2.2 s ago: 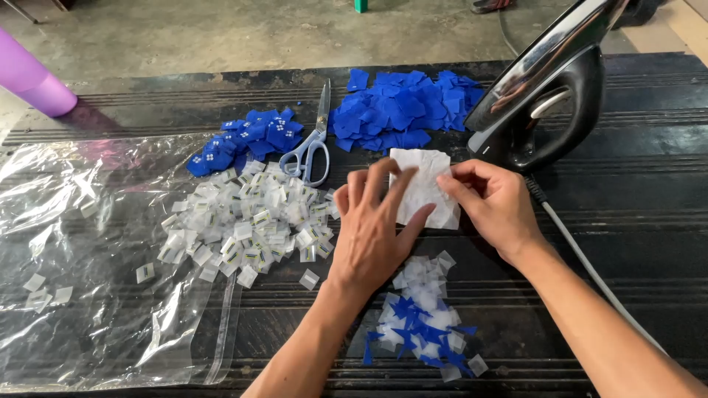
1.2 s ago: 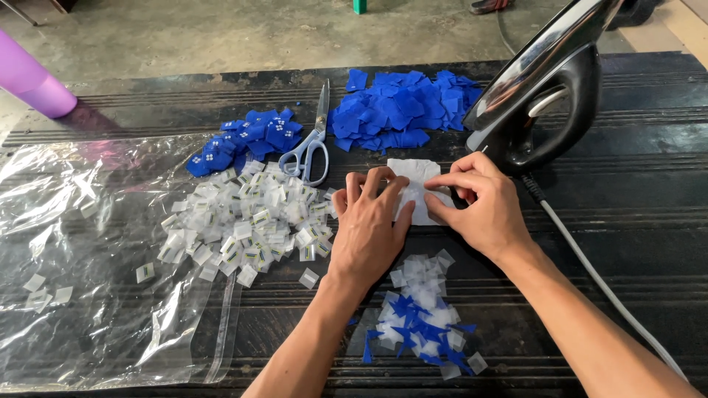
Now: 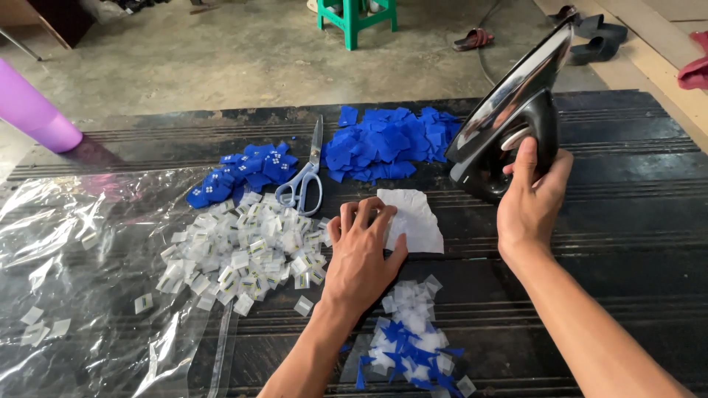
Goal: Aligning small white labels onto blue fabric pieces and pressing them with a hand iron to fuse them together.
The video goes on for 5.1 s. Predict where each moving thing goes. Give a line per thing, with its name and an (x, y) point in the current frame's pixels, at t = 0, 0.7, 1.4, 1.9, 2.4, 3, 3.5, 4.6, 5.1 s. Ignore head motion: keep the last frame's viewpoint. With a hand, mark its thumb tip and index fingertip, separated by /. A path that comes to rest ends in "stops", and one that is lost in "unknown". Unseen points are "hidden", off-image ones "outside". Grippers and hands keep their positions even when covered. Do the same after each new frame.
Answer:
black and chrome clothes iron: (511, 124) (493, 218) (488, 229) (489, 225) (485, 227) (502, 202) (518, 122) (537, 134) (538, 140)
left hand: (402, 237)/(395, 214) (404, 238)/(395, 214) (404, 239)/(395, 214) (404, 239)/(394, 214) (404, 238)/(395, 213) (403, 238)/(394, 215) (403, 238)/(395, 216) (401, 249)/(400, 225) (403, 265)/(401, 223)
right hand: (534, 143)/(532, 156) (465, 173)/(517, 163) (457, 205)/(494, 192) (459, 201)/(499, 187) (458, 206)/(493, 190) (481, 166)/(519, 156) (566, 101)/(560, 107) (588, 136)/(575, 153) (444, 218)/(447, 199)

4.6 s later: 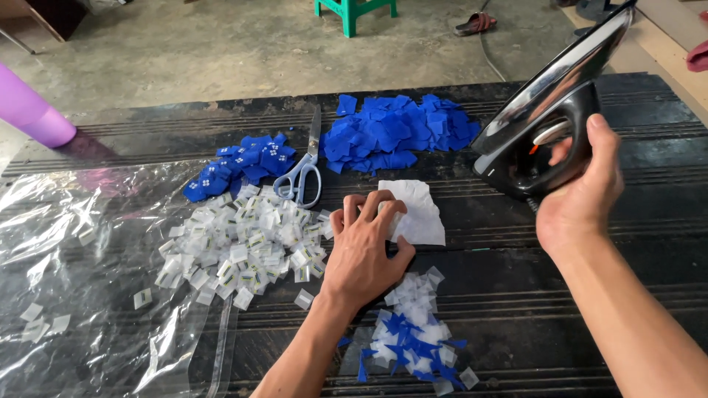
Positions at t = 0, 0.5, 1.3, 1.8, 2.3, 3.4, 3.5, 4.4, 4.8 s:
white pressing cloth: (413, 212) (408, 213) (396, 196) (383, 184) (348, 193) (339, 190) stops
left hand: (403, 240)/(402, 216) (405, 257)/(402, 214) (388, 209)/(392, 216) (371, 201)/(376, 188) (352, 225)/(346, 205) (372, 221)/(371, 194) (384, 229)/(389, 202) (399, 229)/(394, 215) (399, 228)/(393, 201)
right hand: (598, 120)/(584, 139) (446, 208)/(450, 189) (427, 226)/(411, 197) (424, 233)/(409, 216) (412, 230)/(408, 216) (412, 225)/(408, 216) (414, 226)/(411, 218) (402, 217)/(404, 205) (405, 218)/(404, 200)

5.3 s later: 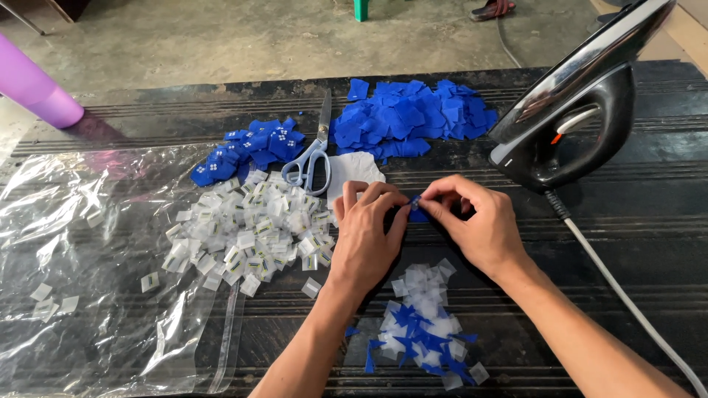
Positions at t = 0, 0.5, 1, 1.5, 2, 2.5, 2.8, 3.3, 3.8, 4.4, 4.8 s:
small blue fabric piece: (417, 210) (415, 204) (411, 208) (402, 204) (394, 199) (402, 208) (407, 209) (354, 173) (318, 157) (279, 139) (279, 139)
small translucent white label: (416, 202) (415, 201) (413, 201) (419, 220) (423, 283) hidden hidden hidden hidden hidden hidden
left hand: (407, 209)/(407, 209) (406, 206)/(409, 208) (404, 206)/(407, 207) (392, 197)/(396, 203) (388, 190)/(391, 200) (399, 194)/(399, 203) (405, 198)/(402, 200) (347, 170)/(347, 165) (272, 142)/(272, 138) (390, 202)/(399, 187) (392, 205)/(401, 193)
right hand: (421, 203)/(422, 196) (417, 211)/(418, 199) (417, 206)/(416, 202) (424, 213)/(420, 212) (433, 290)/(425, 283) (412, 196)/(412, 165) (415, 196)/(415, 177) (427, 188)/(419, 185) (431, 192)/(420, 187) (415, 173)/(419, 171) (403, 155)/(409, 145)

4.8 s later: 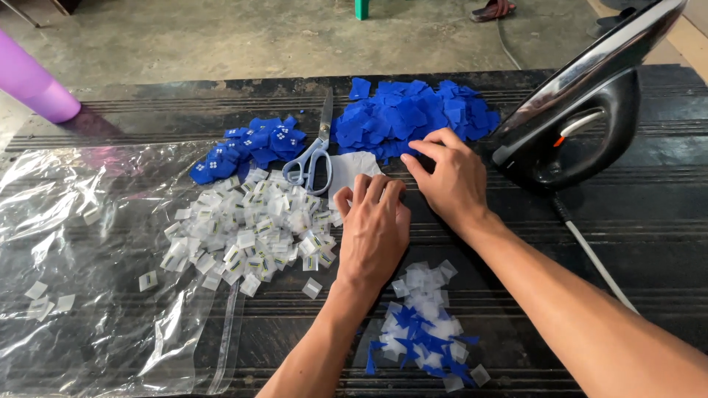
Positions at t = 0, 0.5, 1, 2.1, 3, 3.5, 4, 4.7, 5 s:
small blue fabric piece: hidden (410, 150) (409, 153) (413, 209) stops
left hand: (395, 206)/(403, 194) (393, 207)/(404, 195) (392, 208)/(402, 185) (397, 212)/(411, 213) (335, 193)/(342, 177) (309, 214)/(298, 210) (297, 214)/(297, 208) (339, 174)/(342, 163) (350, 174)/(351, 166)
right hand: (406, 156)/(411, 146) (417, 154)/(419, 151) (421, 157)/(418, 151) (422, 220)/(421, 203) (431, 201)/(425, 198) stops

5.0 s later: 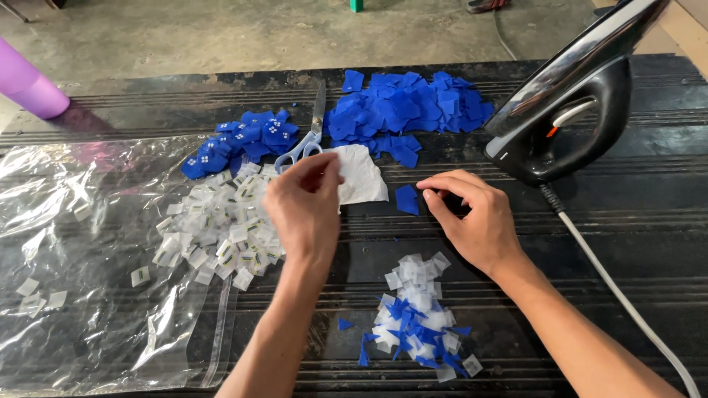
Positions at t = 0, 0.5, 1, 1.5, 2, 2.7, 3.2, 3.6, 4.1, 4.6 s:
small translucent white label: hidden hidden (270, 192) (344, 191) (429, 190) (421, 188) (424, 189) (431, 181) (411, 193) (408, 196)
left hand: (340, 167)/(341, 158) (278, 190)/(285, 178) (277, 188)/(277, 178) (377, 183)/(382, 175) (426, 190)/(431, 181) (416, 191)/(419, 180) (419, 188)/(421, 180) (399, 179)/(406, 172) (410, 213)/(403, 203) (409, 212)/(400, 205)
right hand: (424, 190)/(419, 191) (424, 191)/(418, 189) (425, 193)/(419, 191) (421, 189)/(419, 186) (426, 196)/(427, 182) (426, 197)/(425, 179) (421, 197)/(422, 187) (430, 191)/(433, 183) (417, 199)/(414, 190) (414, 200)/(411, 193)

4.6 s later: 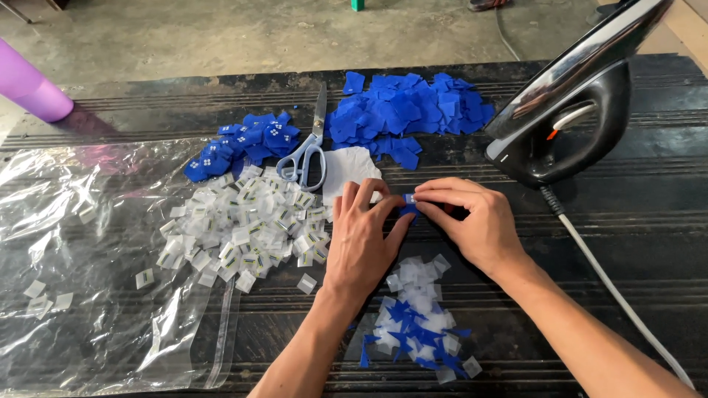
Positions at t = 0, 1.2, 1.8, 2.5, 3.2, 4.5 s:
white pressing cloth: (350, 170) (350, 170) (355, 171) (419, 202) (416, 208) (422, 211)
left hand: (410, 216)/(401, 208) (412, 216)/(399, 209) (365, 215)/(368, 186) (440, 235)/(432, 210) (417, 222)/(397, 195) (409, 214)/(400, 193)
right hand: (415, 204)/(412, 196) (430, 189)/(426, 178) (446, 185)/(437, 177) (441, 187)/(439, 196) (421, 208)/(429, 196) (598, 120)/(586, 139)

